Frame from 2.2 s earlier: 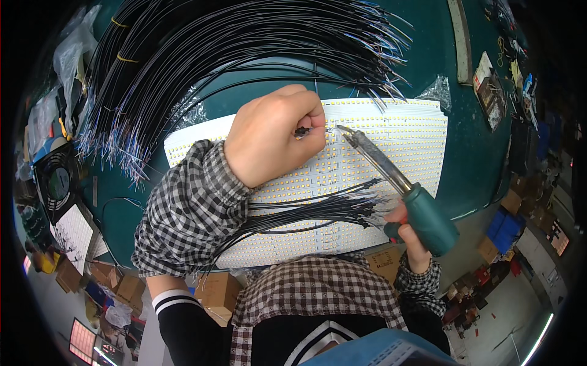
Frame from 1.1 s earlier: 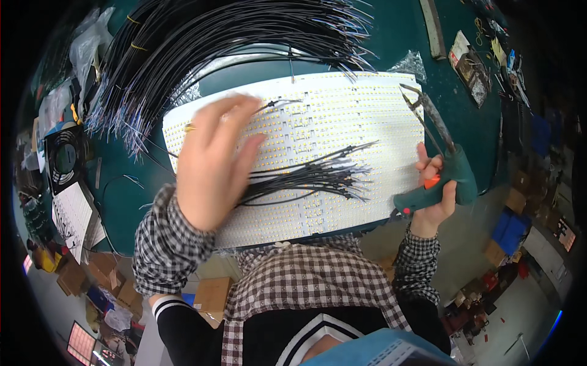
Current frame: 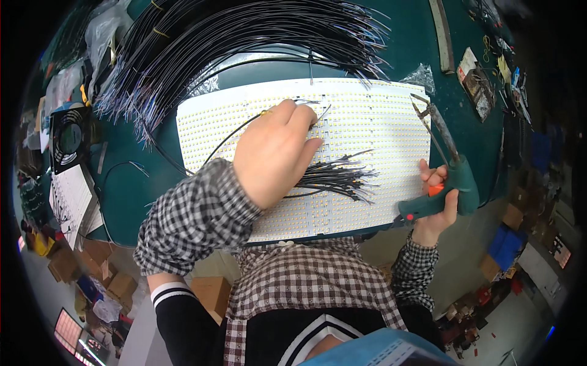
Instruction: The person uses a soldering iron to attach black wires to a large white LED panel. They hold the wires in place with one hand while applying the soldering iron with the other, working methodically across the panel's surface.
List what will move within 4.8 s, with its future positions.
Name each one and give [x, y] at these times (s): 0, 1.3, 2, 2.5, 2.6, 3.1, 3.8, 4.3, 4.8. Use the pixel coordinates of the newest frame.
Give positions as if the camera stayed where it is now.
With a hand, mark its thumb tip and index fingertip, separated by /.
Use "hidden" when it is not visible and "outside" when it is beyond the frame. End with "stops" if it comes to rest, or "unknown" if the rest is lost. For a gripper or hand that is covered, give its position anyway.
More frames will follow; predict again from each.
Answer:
green soldering gun: [457, 167] [431, 181] [402, 186] [397, 184] [397, 184] [398, 185] [409, 181] [405, 184] [400, 185]
black two-lead wire: [314, 124] [294, 120] stops
left hand: [314, 140]/[307, 124] [303, 120]/[301, 114] stops
right hand: [456, 193]/[438, 167] [422, 220]/[412, 185] [381, 216]/[387, 196] [375, 216]/[381, 198] [374, 216]/[381, 198] [374, 217]/[383, 194] [397, 211]/[391, 185] [382, 216]/[388, 192] [376, 218]/[383, 195]

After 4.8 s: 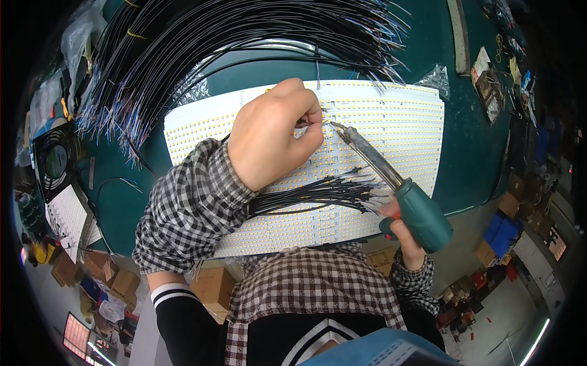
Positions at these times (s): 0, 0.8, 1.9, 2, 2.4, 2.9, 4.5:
green soldering gun: [407, 190] [412, 191] [444, 196] [442, 198] [436, 193] [429, 193] [401, 198]
black two-lead wire: hidden hidden [318, 150] [318, 145] [317, 134] [305, 139] [307, 145]
left hand: [309, 125]/[308, 120] [309, 125]/[308, 119] [306, 149]/[305, 142] [309, 145]/[307, 139] [307, 139]/[305, 132] [311, 135]/[308, 131] [317, 142]/[310, 138]
right hand: [381, 223]/[389, 200] [386, 224]/[397, 197] [430, 227]/[424, 192] [429, 229]/[423, 193] [422, 227]/[416, 191] [415, 226]/[410, 191] [376, 229]/[385, 213]

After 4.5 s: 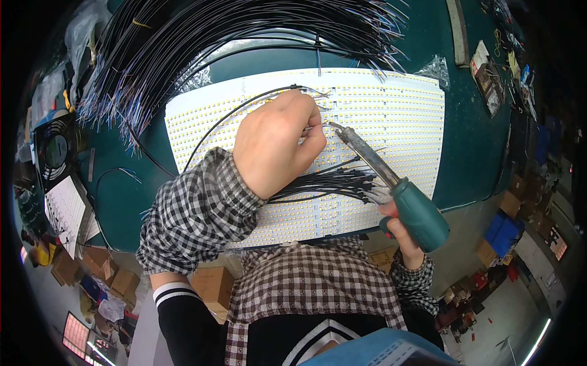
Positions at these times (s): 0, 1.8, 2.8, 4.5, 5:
green soldering gun: [403, 189] [405, 191] [420, 190] [416, 197] [406, 197]
right hand: [378, 221]/[386, 205] [380, 224]/[387, 207] [401, 224]/[402, 194] [398, 230]/[399, 201] [381, 229]/[388, 209]

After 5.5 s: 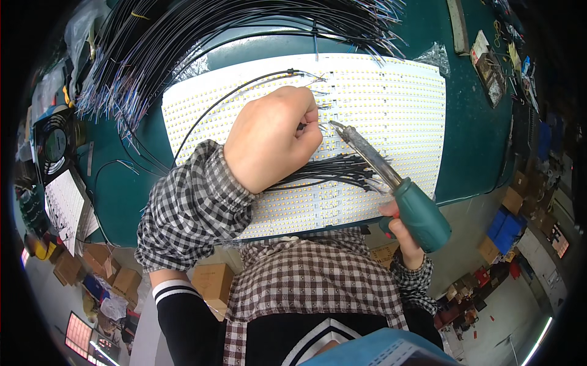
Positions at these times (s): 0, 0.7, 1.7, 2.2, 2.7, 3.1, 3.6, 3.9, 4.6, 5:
green soldering gun: [405, 189] [410, 190] [421, 187] [417, 187] [406, 189] [404, 188] [411, 188] [417, 187] [435, 191] [433, 188]
black two-lead wire: [301, 127] [301, 126] [314, 124] [313, 124] [314, 122] [314, 122] [314, 122] [320, 121] [287, 134] hidden
left hand: [310, 124]/[307, 118] [309, 124]/[306, 118] [314, 124]/[314, 119] [313, 125]/[312, 122] [311, 124]/[313, 120] [311, 124]/[313, 120] [313, 125]/[312, 121] [316, 131]/[317, 122] [287, 161]/[290, 154] [320, 144]/[325, 135]
right hand: [379, 223]/[387, 203] [383, 223]/[391, 197] [405, 218]/[404, 182] [391, 221]/[401, 189] [381, 222]/[387, 204] [378, 220]/[385, 204] [383, 221]/[393, 195] [394, 220]/[402, 189] [417, 224]/[414, 188] [414, 221]/[412, 191]

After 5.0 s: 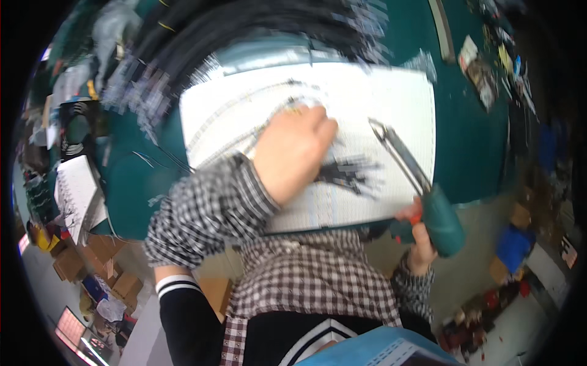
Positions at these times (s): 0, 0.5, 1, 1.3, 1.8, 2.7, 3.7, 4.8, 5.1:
green soldering gun: [431, 194] [429, 185] [427, 196] [425, 197] [416, 201] [419, 200] [412, 204] [421, 197] [418, 151]
black two-lead wire: [301, 147] [299, 145] [296, 142] [301, 143] [302, 143] [305, 141] [301, 142] [306, 150] [328, 186]
left hand: [322, 146]/[326, 138] [314, 149]/[310, 143] [311, 140]/[307, 135] [311, 140]/[307, 136] [316, 140]/[312, 135] [313, 142]/[309, 136] [316, 142]/[313, 136] [321, 153]/[319, 146] [344, 188]/[344, 182]
right hand: [412, 226]/[411, 199] [415, 215]/[416, 189] [411, 227]/[409, 194] [409, 229]/[407, 196] [401, 234]/[401, 201] [405, 231]/[401, 204] [389, 234]/[391, 217] [401, 231]/[398, 204] [378, 194]/[393, 162]

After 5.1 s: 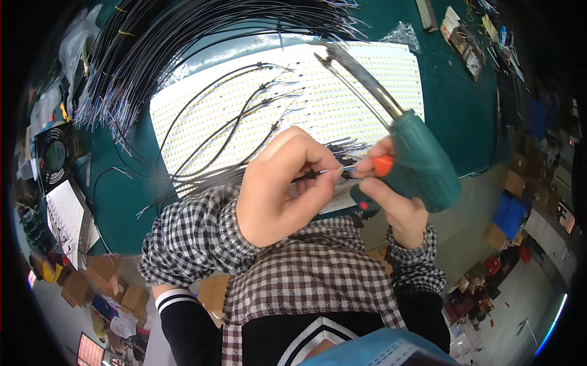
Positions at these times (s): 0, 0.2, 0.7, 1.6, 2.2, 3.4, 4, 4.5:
green soldering gun: [405, 126] [402, 124] [399, 129] [409, 134] [422, 156] [393, 186] [389, 185] [394, 186]
black two-lead wire: [309, 176] [315, 181] [315, 182] [312, 186] [282, 133] [290, 131] [290, 132] hidden
left hand: [327, 177]/[326, 170] [333, 183]/[333, 173] [337, 180]/[336, 175] [336, 189]/[334, 182] [293, 132]/[288, 130] stops
right hand: [365, 178]/[378, 140] [357, 173]/[372, 138] [354, 178]/[368, 148] [355, 181]/[373, 146] [417, 195]/[405, 160] [369, 222]/[375, 202] stops

